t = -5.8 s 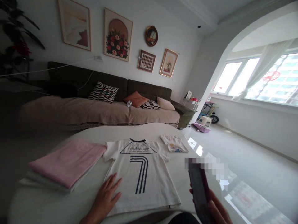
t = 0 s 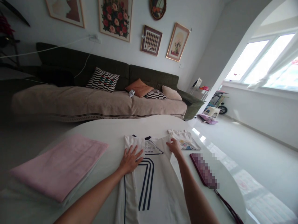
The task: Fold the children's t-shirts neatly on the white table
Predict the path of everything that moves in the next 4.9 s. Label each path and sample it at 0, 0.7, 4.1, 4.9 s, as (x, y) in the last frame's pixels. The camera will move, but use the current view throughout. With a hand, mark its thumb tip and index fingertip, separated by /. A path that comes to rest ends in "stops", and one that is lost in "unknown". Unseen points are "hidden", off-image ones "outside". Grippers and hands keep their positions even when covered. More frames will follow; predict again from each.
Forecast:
white jersey t-shirt with navy number 7: (149, 175) (140, 176) (142, 173) (143, 181)
right hand: (167, 142)/(168, 141) (141, 144)/(141, 144) (148, 154)/(154, 146) outside

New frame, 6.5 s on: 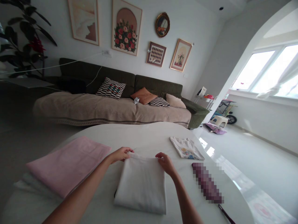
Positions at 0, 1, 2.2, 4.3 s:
white jersey t-shirt with navy number 7: (142, 183) (142, 182) (139, 212) (191, 146)
left hand: (130, 158)/(134, 154) (133, 160)/(133, 156) outside (180, 147)/(176, 140)
right hand: (160, 161)/(156, 158) (156, 165)/(155, 161) (159, 174)/(151, 168) unknown

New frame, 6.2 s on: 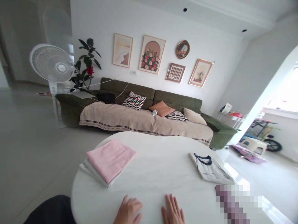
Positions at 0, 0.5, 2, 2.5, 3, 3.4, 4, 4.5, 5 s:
pink children's t-shirt: (112, 158) (109, 153) hidden hidden (154, 206) (170, 143) (188, 189) (196, 197) (178, 188)
left hand: (140, 209)/(144, 201) (123, 157)/(121, 160) unknown

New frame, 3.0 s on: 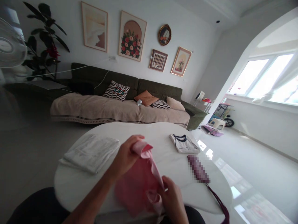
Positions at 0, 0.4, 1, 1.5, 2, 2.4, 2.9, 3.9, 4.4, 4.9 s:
pink children's t-shirt: (140, 180) (151, 128) (166, 162) (170, 164) (159, 163) (158, 127) (146, 168) (146, 168) (146, 168) (143, 160)
left hand: (145, 150)/(145, 146) (120, 90)/(118, 86) (142, 125)/(143, 124) (174, 142)/(176, 140) (133, 128)/(132, 132) (125, 121)/(129, 119) (130, 175)/(133, 169) (138, 171)/(138, 161) (143, 158)/(142, 150) (143, 154)/(141, 147)
right hand: (158, 186)/(157, 187) (227, 129)/(220, 121) (179, 110)/(179, 113) (187, 109)/(194, 117) unknown

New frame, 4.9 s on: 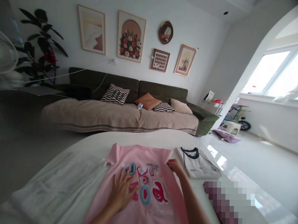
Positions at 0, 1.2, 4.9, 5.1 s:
pink children's t-shirt: (141, 187) (140, 193) (148, 198) (148, 199)
left hand: (137, 185)/(136, 172) (136, 185)/(136, 170) (137, 164)/(137, 156) (141, 167)/(142, 158)
right hand: (167, 157)/(167, 158) (152, 167)/(156, 158) unknown

